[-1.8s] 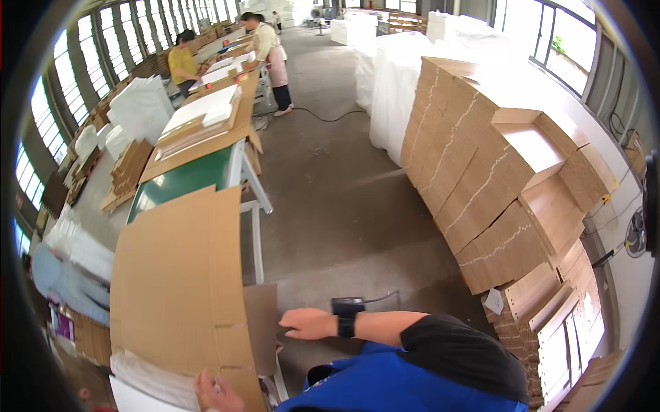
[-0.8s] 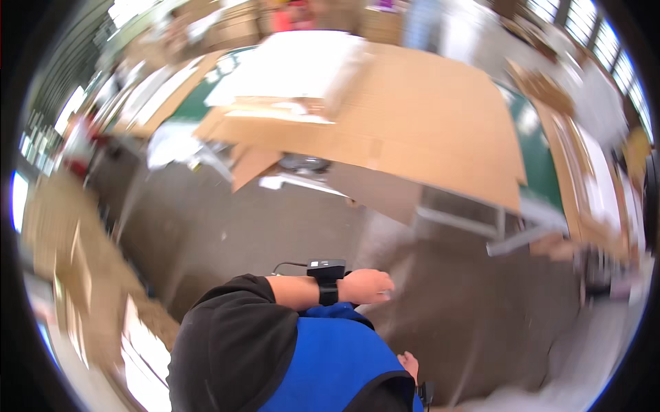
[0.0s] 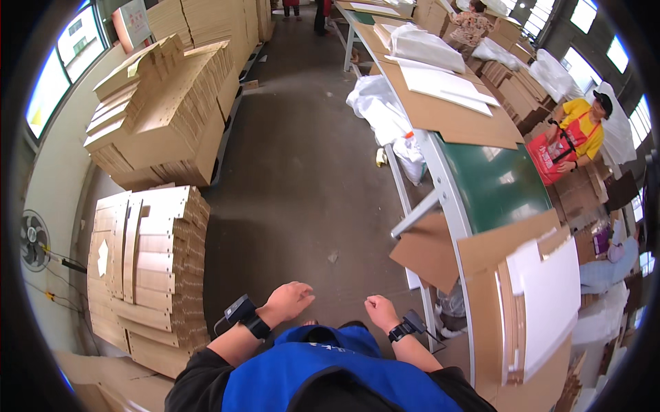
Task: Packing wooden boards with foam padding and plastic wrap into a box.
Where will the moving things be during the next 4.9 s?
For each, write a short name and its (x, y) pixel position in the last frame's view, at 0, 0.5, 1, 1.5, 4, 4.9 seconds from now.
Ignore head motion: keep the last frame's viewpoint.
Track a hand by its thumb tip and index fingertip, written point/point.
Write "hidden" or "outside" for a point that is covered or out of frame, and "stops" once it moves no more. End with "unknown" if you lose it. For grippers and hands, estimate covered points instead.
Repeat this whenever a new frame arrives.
crumpled white foam wrap: hidden hidden hidden (375, 105) (319, 107) (323, 308)
left hand: (312, 300)/(310, 292) (313, 167)/(309, 166) (316, 97)/(315, 98) (340, 97)/(339, 97) (310, 86)/(313, 92) (286, 293)/(285, 297)
right hand: (367, 301)/(370, 303) (353, 160)/(352, 160) (352, 121)/(352, 123) (359, 110)/(362, 112) (304, 80)/(318, 89) (317, 260)/(324, 264)

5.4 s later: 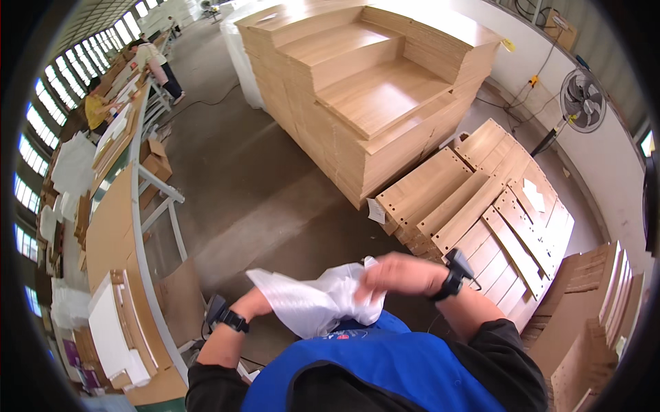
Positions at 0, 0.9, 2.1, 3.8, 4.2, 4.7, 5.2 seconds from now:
crumpled white foam wrap: (320, 297) (362, 217) (293, 243) stops
light wooden board: (382, 95) (378, 89) hidden (390, 145) (390, 145) (390, 145) (389, 123)
small white foam block: hidden hidden hidden hidden (263, 57) (340, 139) (327, 141)
left hand: (293, 297)/(297, 289) (323, 105)/(320, 112) (232, 39)/(232, 42) unknown
right hand: (369, 282)/(358, 288) (374, 145)/(392, 147) (356, 122)/(361, 130) (228, 175)/(232, 183) (243, 188)/(252, 202) (352, 204)/(366, 229) (353, 179)/(352, 189)

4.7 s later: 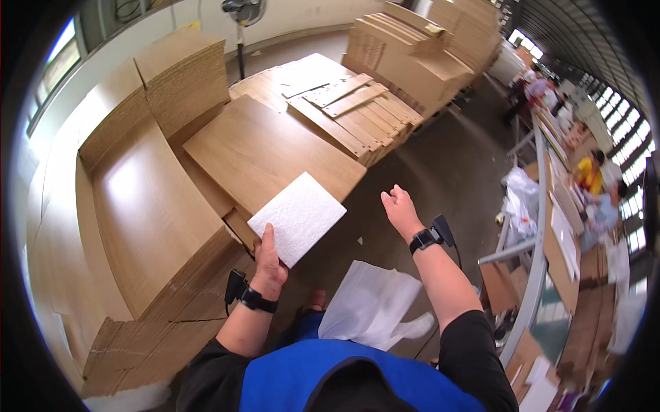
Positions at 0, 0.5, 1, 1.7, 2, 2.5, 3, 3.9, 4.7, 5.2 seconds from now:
light wooden board: (268, 152) (285, 156) (333, 148) (495, 104) (518, 111) (536, 124) (546, 130) (545, 135) (546, 141) (552, 152)
small white foam block: (297, 218) (290, 244) (319, 224) (455, 133) (489, 120) (513, 122) (527, 123) (533, 125) (536, 128) (544, 140)
left hand: (269, 226)/(280, 221) (264, 247)/(272, 249) (321, 195)/(305, 199) (467, 113)/(457, 111) (493, 104)/(489, 103) (516, 109)/(514, 111) (528, 112)/(526, 115) (536, 117)/(533, 119) (538, 122)/(535, 124) (544, 134)/(542, 138)
right hand: (383, 195)/(395, 187) (356, 197)/(353, 206) (379, 175)/(376, 183) (504, 136)/(500, 139) (519, 136)/(515, 140) (536, 140)/(533, 144) (543, 140)/(541, 145) (543, 140)/(541, 143) (566, 157)/(566, 158) (572, 157)/(573, 158)

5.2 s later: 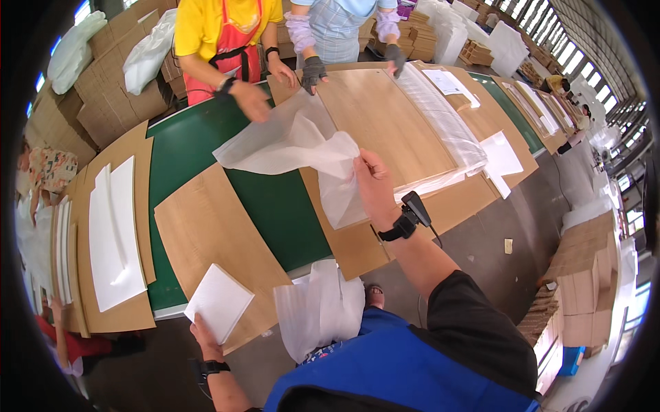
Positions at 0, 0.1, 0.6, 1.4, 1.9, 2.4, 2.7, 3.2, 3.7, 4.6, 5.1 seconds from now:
small white foam block: (219, 303) (220, 306) (221, 293) stops
translucent wrap sheet: (304, 152) (305, 154) (315, 160) (318, 150) (358, 149) (402, 135) (398, 135) (423, 144) (393, 119) stops
left hand: (196, 314)/(202, 311) (196, 313)/(197, 313) (209, 299)/(185, 308) (193, 248)/(177, 236) (271, 244)/(257, 232) (342, 219)/(333, 204) (386, 206)/(376, 187) (413, 177)/(404, 168) (442, 132)/(438, 126) (428, 119)/(420, 106) (427, 118)/(421, 108)
right hand: (357, 160)/(354, 159) (369, 155)/(367, 158) (384, 168)/(376, 165) (396, 175)/(391, 173) (404, 176)/(402, 171) (457, 128)/(454, 124) (453, 135)/(454, 129) (433, 148)/(431, 139) (425, 143)/(429, 131) (428, 151)/(432, 142) (429, 153)/(433, 143)

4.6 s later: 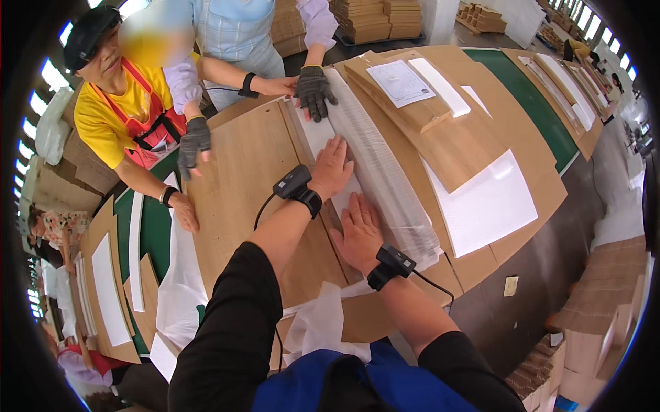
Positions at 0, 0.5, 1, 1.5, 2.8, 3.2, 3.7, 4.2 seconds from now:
translucent wrap sheet: (184, 283) (184, 283) (184, 283) (184, 283) (215, 249) (239, 241) (239, 245) (243, 246)
left hand: (353, 164)/(343, 141) (341, 170)/(337, 151) (231, 258)/(211, 245) (238, 269)/(230, 258) (253, 330)/(251, 328) (244, 314)/(243, 313) (296, 295)/(273, 272) (304, 230)/(320, 221)
right hand: (337, 231)/(348, 210) (338, 233)/(351, 211) (347, 221)/(356, 201) (359, 245)/(368, 220) (280, 269)/(271, 254) (365, 249)/(365, 241) (342, 218)/(336, 208) (398, 204)/(419, 178)

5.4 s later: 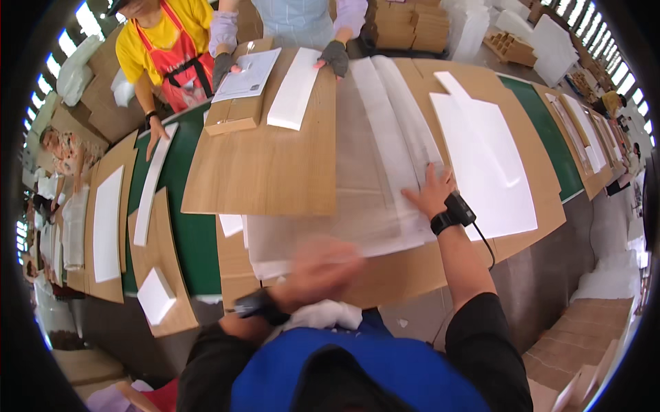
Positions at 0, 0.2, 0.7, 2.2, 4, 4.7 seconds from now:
long white foam strip: (485, 126) (485, 126) (485, 126) (485, 126) (476, 85) (151, 205)
left hand: (349, 278)/(348, 266) (225, 225)/(201, 214) (284, 244)/(253, 210) (272, 269)/(252, 216) (281, 273)/(256, 221) (196, 259)/(189, 247)
right hand: (406, 195)/(433, 165) (406, 193)/(431, 164) (404, 190)/(429, 163) (374, 203)/(389, 172) (498, 185)/(502, 171) (213, 243)/(221, 219)

